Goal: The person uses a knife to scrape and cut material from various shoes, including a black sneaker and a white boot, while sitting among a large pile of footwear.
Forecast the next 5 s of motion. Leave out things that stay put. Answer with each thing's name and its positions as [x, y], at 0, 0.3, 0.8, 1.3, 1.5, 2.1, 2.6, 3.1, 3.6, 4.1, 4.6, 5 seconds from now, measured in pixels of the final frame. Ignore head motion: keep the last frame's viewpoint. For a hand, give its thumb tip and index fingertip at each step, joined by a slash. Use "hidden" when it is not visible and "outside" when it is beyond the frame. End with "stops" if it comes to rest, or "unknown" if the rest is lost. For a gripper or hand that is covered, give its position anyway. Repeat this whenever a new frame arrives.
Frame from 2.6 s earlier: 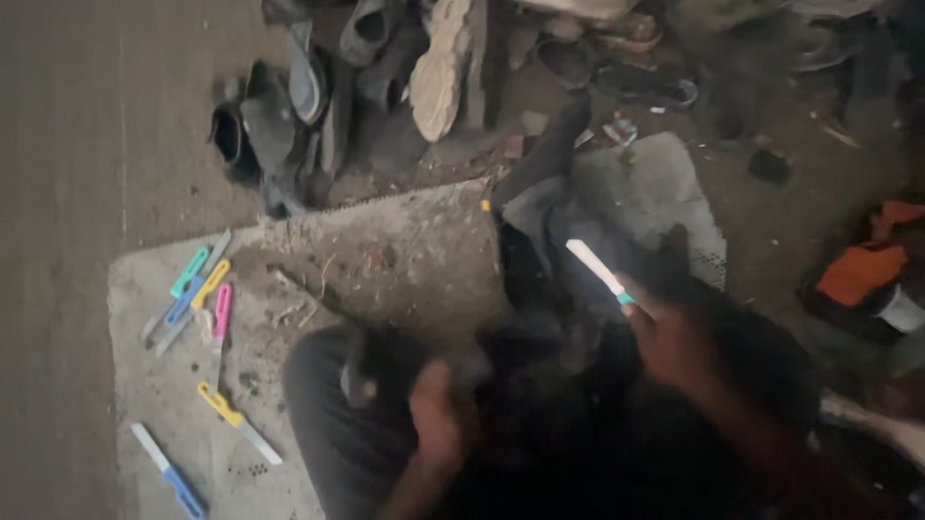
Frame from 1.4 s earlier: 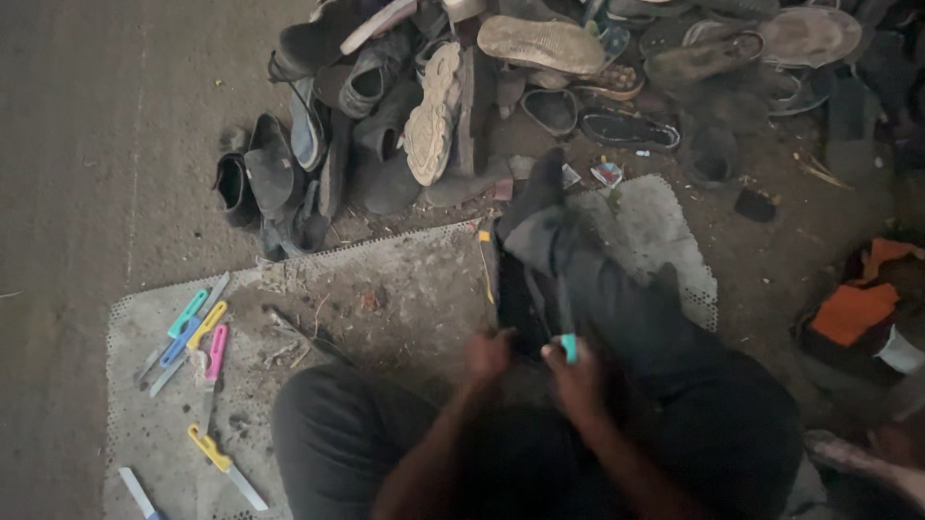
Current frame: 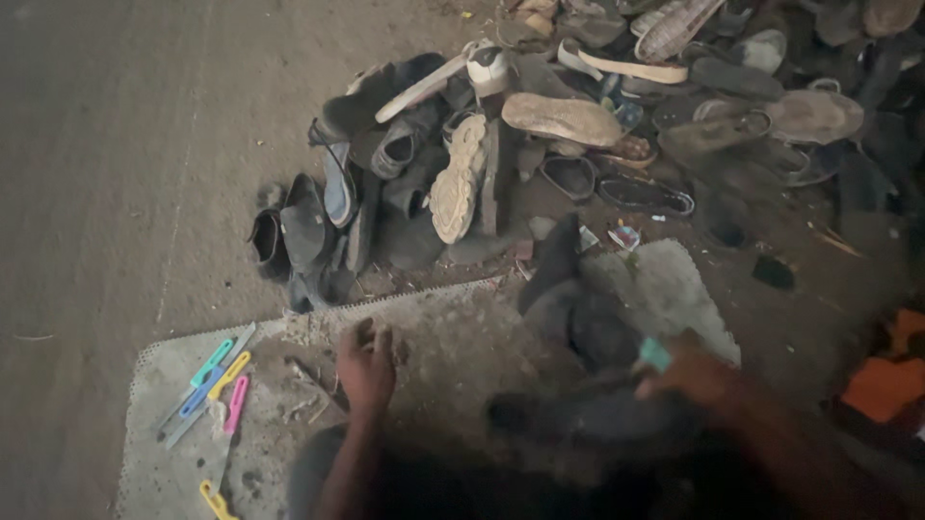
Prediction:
teal-handled knife: [653, 354] [796, 64] [624, 133] [517, 371] [563, 363] [526, 418] [502, 352] [493, 347] [483, 340] [506, 350] [487, 358] [498, 402]
brown shoe with cream sole: [562, 120] [562, 120] [543, 110] [478, 312] [473, 316] [464, 337] [459, 330] [459, 328] [460, 325] [472, 320] stops
left hand: [390, 335]/[375, 328] [422, 329]/[411, 322] [439, 330]/[433, 328] [421, 324]/[417, 313] [466, 326]/[469, 308] [478, 352]/[479, 340] [478, 357]/[475, 342] [473, 359]/[475, 348] [464, 366]/[472, 348] [457, 351]/[457, 330] [458, 334]/[457, 330] [442, 323]/[445, 316]
right hand: [627, 384]/[626, 375] [606, 192]/[609, 195] [598, 135]/[608, 134] [516, 384]/[520, 368] [545, 387]/[552, 385] [545, 441]/[537, 451] [507, 365]/[510, 356] [500, 366]/[503, 364] [500, 368]/[499, 358] [514, 362]/[516, 361] [492, 370]/[493, 366] [504, 424]/[511, 421]

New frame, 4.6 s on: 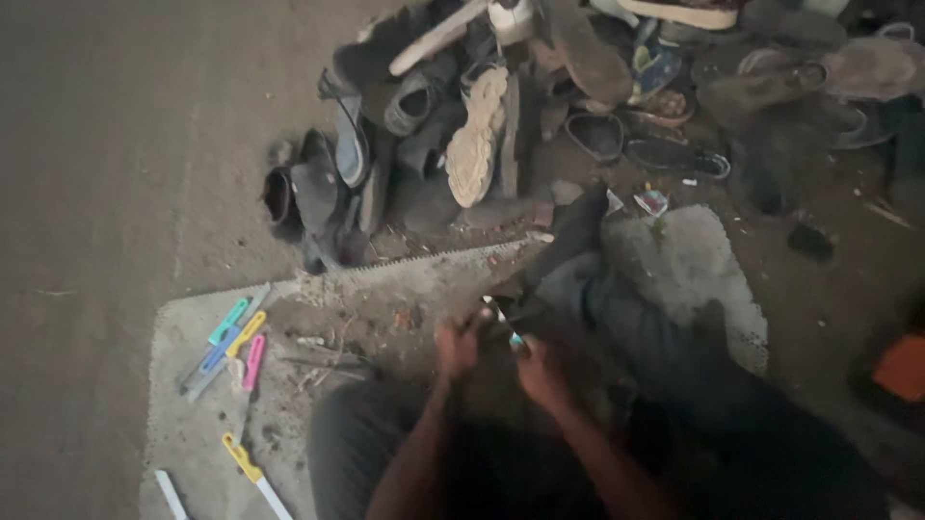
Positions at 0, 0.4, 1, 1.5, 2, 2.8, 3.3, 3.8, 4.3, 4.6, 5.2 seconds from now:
teal-handled knife: [510, 332] [520, 377] [559, 370] [608, 351] [571, 358] [554, 362] [533, 358] [530, 326] [536, 345] [535, 336] [529, 321]
brown shoe with cream sole: [496, 302] [496, 303] [513, 322] [543, 330] [486, 288] [494, 289] [493, 297] [512, 295] [505, 308] [495, 336] [493, 346]
left hand: [481, 308]/[480, 303] [464, 299]/[467, 291] [484, 358]/[493, 335] [538, 395]/[543, 384] [531, 330]/[533, 320] [528, 335]/[528, 326] [516, 320]/[518, 317] [509, 312]/[505, 302] [504, 348]/[513, 328] [509, 337]/[504, 340] [520, 331]/[522, 331]
right hand: [515, 345]/[516, 340] [526, 400]/[533, 396] [567, 389]/[567, 392] [611, 374]/[600, 389] [578, 370]/[580, 371] [556, 374]/[560, 373] [531, 369]/[534, 364] [520, 362]/[522, 353] [546, 378]/[552, 374] [551, 371]/[552, 361] [527, 366]/[531, 357]

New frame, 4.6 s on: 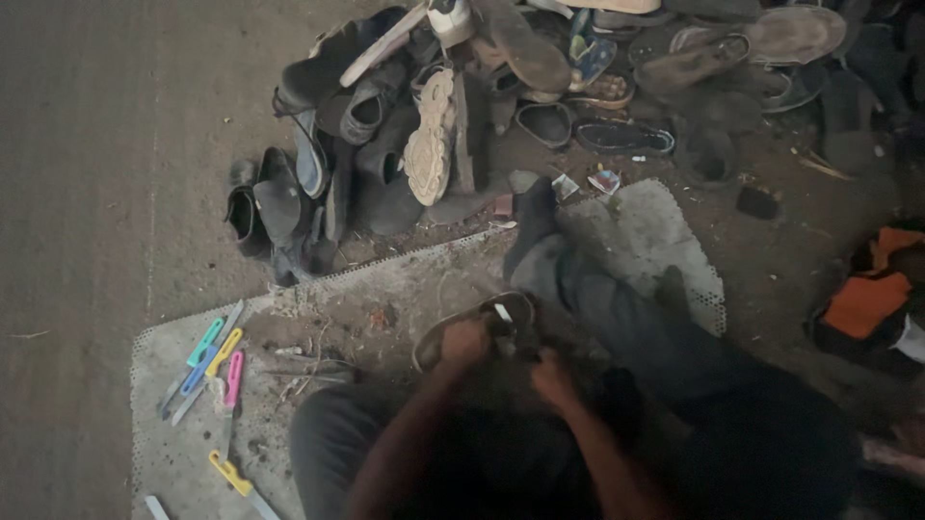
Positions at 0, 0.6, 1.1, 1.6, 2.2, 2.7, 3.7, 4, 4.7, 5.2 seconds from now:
teal-handled knife: [513, 326] [508, 313] [508, 362] [517, 346] [513, 319] [523, 303] [522, 277] [733, 218] [547, 373] [552, 367]
brown shoe with cream sole: [474, 329] [470, 337] [479, 329] [492, 320] [485, 321] [497, 316] [491, 318] [506, 316] [491, 310] [494, 308]
left hand: [488, 328]/[484, 333] [494, 320]/[497, 321] [485, 309]/[477, 308] [482, 313]/[486, 306] [444, 316]/[457, 320] [464, 323]/[479, 335] [478, 318]/[477, 322] [471, 317]/[468, 315] [500, 340]/[506, 323] [511, 321]/[509, 304]
right hand: [531, 358]/[533, 349] [509, 356]/[512, 348] [503, 368]/[509, 365] [515, 366]/[515, 357] [506, 333]/[519, 336] [511, 319]/[524, 319] [516, 296]/[524, 303] [626, 251]/[616, 255] [563, 389]/[559, 400] [559, 383]/[559, 380]

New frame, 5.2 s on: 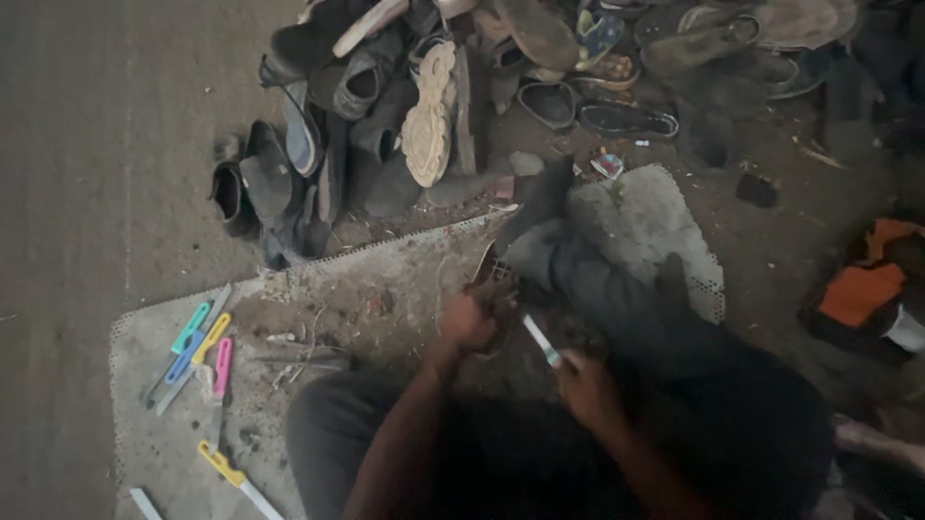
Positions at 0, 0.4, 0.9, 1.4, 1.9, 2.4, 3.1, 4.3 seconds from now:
teal-handled knife: [548, 350] [557, 335] [529, 365] [522, 389] [491, 457] [542, 401] [552, 369] [527, 380]
brown shoe with cream sole: [493, 292] [498, 291] [506, 285] [502, 288] [501, 295] [493, 297] [510, 284] [513, 280]
left hand: [510, 305]/[508, 288] [498, 319]/[505, 293] [498, 329]/[509, 304] [498, 299]/[499, 290] [489, 293]/[487, 280] [473, 361]/[473, 347] [514, 345]/[505, 342] [496, 320]/[483, 301]
right hand: [556, 366]/[555, 363] [558, 345]/[561, 340] [534, 369]/[533, 359] [533, 404]/[533, 399] [518, 453]/[516, 460] [552, 417]/[546, 430] [555, 379]/[558, 368] [526, 398]/[524, 388]

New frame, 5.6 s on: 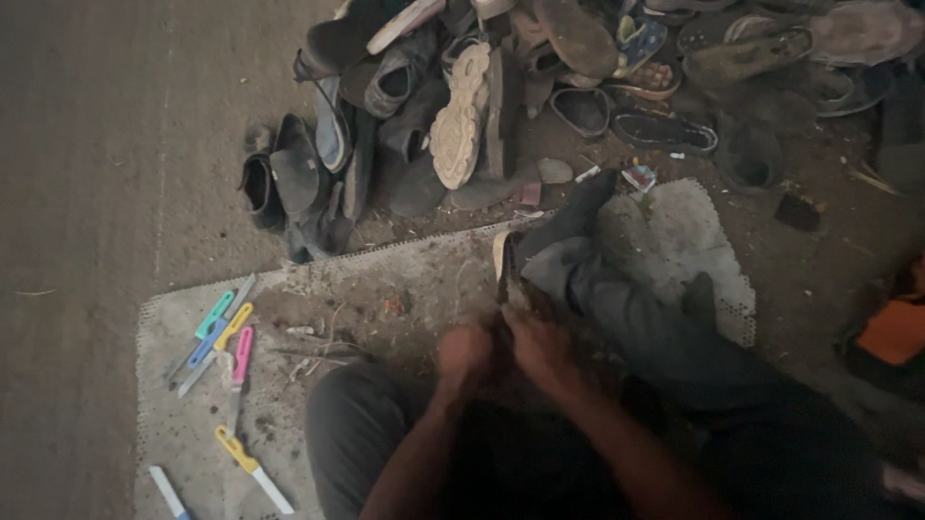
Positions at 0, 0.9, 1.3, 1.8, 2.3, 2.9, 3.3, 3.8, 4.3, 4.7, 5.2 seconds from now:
teal-handled knife: hidden hidden [580, 387] [596, 366] [592, 345] [521, 131] [530, 190] [535, 346] [519, 340] [508, 310] [518, 327]
brown shoe with cream sole: [516, 286] [511, 293] [516, 293] [512, 280] [544, 384] hidden hidden hidden hidden hidden hidden
dark grey thick-soled shoe: [500, 114] [500, 114] [500, 114] [500, 114] [500, 114] [488, 105] [497, 163] [474, 265] [485, 268] [482, 273] [481, 279]
left hand: [483, 335]/[479, 344] [498, 397]/[489, 379] [595, 367]/[576, 337] [505, 300]/[491, 302] [463, 347]/[451, 337] [469, 297]/[459, 288] [451, 272]/[439, 269] [476, 314]/[465, 299] [473, 296]/[466, 283] [469, 303]/[473, 291] [467, 305]/[471, 308]
right hand: [524, 334]/[510, 311] [540, 376]/[529, 360] [589, 400]/[591, 383] [576, 370]/[584, 386] [580, 371]/[584, 360] [506, 141]/[522, 130] [500, 211]/[511, 218] [545, 346]/[545, 335] [529, 365]/[527, 356] [512, 316]/[516, 310] [533, 341]/[527, 327]

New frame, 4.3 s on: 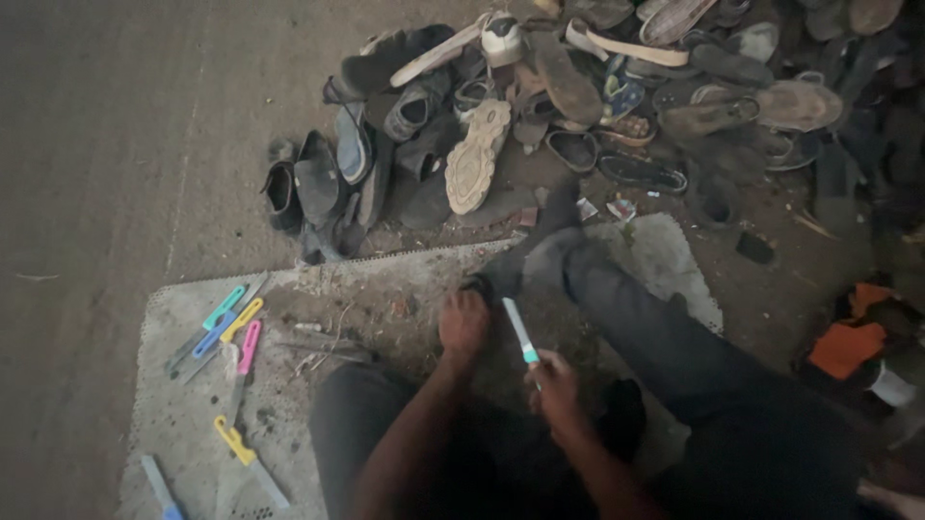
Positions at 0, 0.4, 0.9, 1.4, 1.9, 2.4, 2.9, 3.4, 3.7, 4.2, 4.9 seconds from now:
teal-handled knife: [525, 344] [515, 316] [521, 336] [498, 336] [491, 352] [507, 401] [521, 393] [511, 393] [518, 392] [530, 391] [521, 358]
dark grey thick-soled shoe: [494, 279] [492, 283] [489, 290] [497, 286] [495, 279] [507, 303] [531, 301] [534, 291] [538, 292] [526, 316] [490, 325]
left hand: [481, 307]/[474, 295] [478, 312]/[481, 303] [474, 316]/[477, 320] [481, 314]/[482, 303] [469, 312]/[478, 305] [509, 318]/[505, 308] [534, 312]/[533, 309] [527, 300]/[525, 299] [536, 300]/[539, 303] [524, 364]/[520, 356] [528, 322]/[525, 310]
right hand: [535, 366]/[531, 359] [519, 321]/[521, 318] [536, 348]/[529, 337] [501, 338]/[499, 343] [497, 364]/[494, 351] [512, 417]/[510, 411] [523, 427]/[530, 430] [508, 407]/[507, 399] [502, 402]/[492, 408] [533, 399]/[526, 402] [526, 366]/[523, 359]

